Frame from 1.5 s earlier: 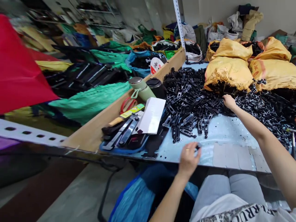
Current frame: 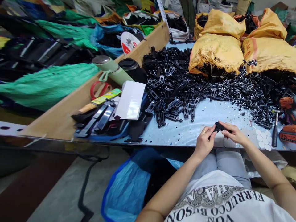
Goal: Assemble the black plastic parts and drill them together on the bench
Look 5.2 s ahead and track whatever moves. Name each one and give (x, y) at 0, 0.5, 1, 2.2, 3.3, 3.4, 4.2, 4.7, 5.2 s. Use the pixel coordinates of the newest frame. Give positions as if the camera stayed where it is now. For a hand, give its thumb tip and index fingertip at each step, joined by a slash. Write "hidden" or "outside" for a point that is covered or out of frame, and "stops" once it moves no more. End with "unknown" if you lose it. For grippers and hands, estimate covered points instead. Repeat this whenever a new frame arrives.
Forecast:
black plastic housing: (222, 128) (220, 128) (223, 131) (217, 133) (224, 131) (224, 131) (221, 133) (219, 133) (224, 142)
black slotted plastic lever: (214, 129) (213, 127) hidden (223, 137) (214, 140) (214, 140) (213, 142) (213, 141) (230, 144)
long black plastic arm: hidden hidden hidden (235, 138) (241, 135) (241, 135) (241, 135) (232, 136) (238, 145)
left hand: (215, 132)/(216, 124) (214, 130)/(215, 123) (217, 133)/(221, 128) (231, 145)/(227, 130) (239, 113)/(241, 112) (231, 116)/(232, 113) (209, 136)/(211, 132) (210, 137)/(212, 133) (229, 140)/(220, 141)

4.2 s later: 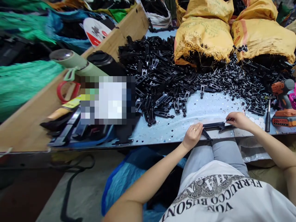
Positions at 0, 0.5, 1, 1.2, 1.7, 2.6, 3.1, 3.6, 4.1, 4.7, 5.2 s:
black plastic housing: (213, 126) (211, 126) (217, 134) (220, 160) (207, 128) (201, 103) stops
black slotted plastic lever: (206, 135) (206, 135) (223, 136) (225, 159) (211, 126) hidden hidden hidden hidden hidden hidden
long black plastic arm: (225, 129) (225, 128) (231, 135) (238, 161) (217, 128) (204, 105) stops
black plastic housing: hidden hidden hidden hidden hidden hidden (215, 104) (214, 116) (217, 121) (215, 114) (212, 126)
black slotted plastic lever: hidden hidden hidden hidden hidden hidden hidden (197, 110) (206, 119) (209, 116) hidden
left hand: (202, 129)/(204, 125) (202, 130)/(205, 126) (221, 132)/(213, 134) (211, 156)/(215, 158) (208, 124)/(203, 130) (213, 106)/(208, 96) (174, 92)/(172, 91) (197, 112)/(196, 106) (208, 119)/(209, 113) (208, 118)/(210, 108) (209, 126)/(212, 117)
right hand: (227, 122)/(226, 122) (225, 123)/(224, 124) (233, 139)/(238, 133) (248, 162)/(238, 153) (220, 124)/(226, 125) (217, 63)/(223, 60) (214, 103)/(212, 97) (212, 119)/(210, 111) (213, 117)/(210, 109) (213, 118)/(212, 106) (231, 106)/(232, 99)

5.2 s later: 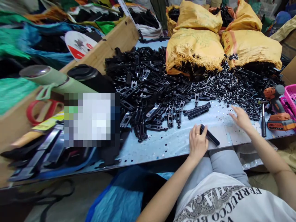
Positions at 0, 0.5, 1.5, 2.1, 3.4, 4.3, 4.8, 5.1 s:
black plastic housing: (210, 136) (201, 132) (200, 133) (198, 135) (207, 129) (210, 129) (209, 128) (206, 128)
long black plastic arm: hidden hidden (220, 136) (217, 132) (230, 133) stops
left hand: (207, 136)/(209, 126) (201, 133)/(205, 127) (216, 136)/(213, 129) (213, 137)/(210, 128) (197, 99)/(194, 102) (199, 129)/(200, 124) (197, 129)/(197, 122) (204, 137)/(201, 141)
right hand: (228, 113)/(228, 106) (242, 81)/(246, 78) (221, 139)/(221, 136) (219, 132)/(219, 132) (220, 94)/(220, 94) (222, 126)/(222, 124) (222, 130)/(219, 128) (209, 134)/(205, 125)

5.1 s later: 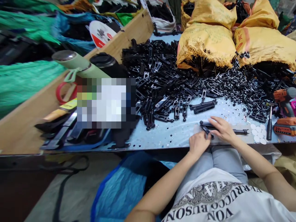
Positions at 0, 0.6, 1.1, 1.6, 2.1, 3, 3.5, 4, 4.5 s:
black plastic housing: (210, 125) (211, 126) (211, 127) (212, 128) (209, 127) (214, 153) (199, 114) (198, 109) (198, 109)
black slotted plastic lever: (207, 131) (206, 130) (204, 128) (221, 129) (219, 127) hidden hidden hidden hidden
long black plastic arm: (236, 131) (236, 131) (236, 131) (231, 131) (228, 128) (221, 151) (202, 117) (200, 112) (200, 112)
yellow woven sack with frayed edge: (206, 47) (206, 47) (206, 47) (206, 47) (206, 47) (206, 47) (206, 47) (202, 48) (198, 44)
right hand: (213, 131)/(210, 122) (205, 130)/(200, 122) (209, 132)/(205, 124) (226, 134)/(222, 125) (225, 134)/(221, 126) (213, 133)/(210, 125) (221, 103)/(220, 103) (220, 59)/(221, 57) (228, 48)/(227, 53)

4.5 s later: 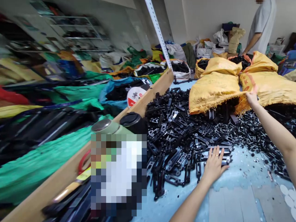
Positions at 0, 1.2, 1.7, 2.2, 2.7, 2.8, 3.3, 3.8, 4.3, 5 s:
yellow woven sack with red print: (269, 90) (265, 84) (269, 86) (275, 91) (283, 94) stops
left hand: (230, 168)/(224, 149) (227, 165)/(223, 147) (230, 162)/(224, 146) (229, 162)/(225, 146) (232, 163)/(226, 146) (234, 163)/(227, 147) (194, 166)/(183, 156) (192, 176)/(181, 164) (193, 182)/(181, 169) (190, 176)/(178, 164)
right hand: (243, 94)/(242, 97) (282, 75)/(285, 81) (278, 90)/(281, 89) (270, 104)/(268, 105) (256, 123)/(254, 119) (251, 138)/(249, 134) (245, 181)/(240, 175) (240, 188)/(235, 181) (239, 193)/(234, 187) (237, 199)/(232, 195)

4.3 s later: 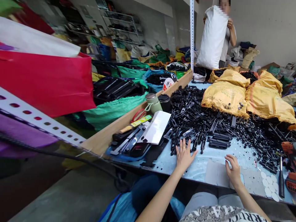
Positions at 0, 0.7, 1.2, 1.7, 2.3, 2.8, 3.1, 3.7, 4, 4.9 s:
left hand: (196, 150)/(189, 140) (195, 145)/(189, 135) (189, 145)/(182, 135) (189, 146)/(180, 138) (203, 159)/(200, 147) unknown
right hand: (227, 163)/(225, 159) (225, 166)/(222, 163) (225, 167)/(221, 164) (226, 167)/(223, 165) (223, 128)/(221, 125) (219, 107)/(217, 104) (221, 103)/(221, 105) (231, 123)/(227, 116) (229, 119)/(229, 117) (233, 125)/(236, 123)

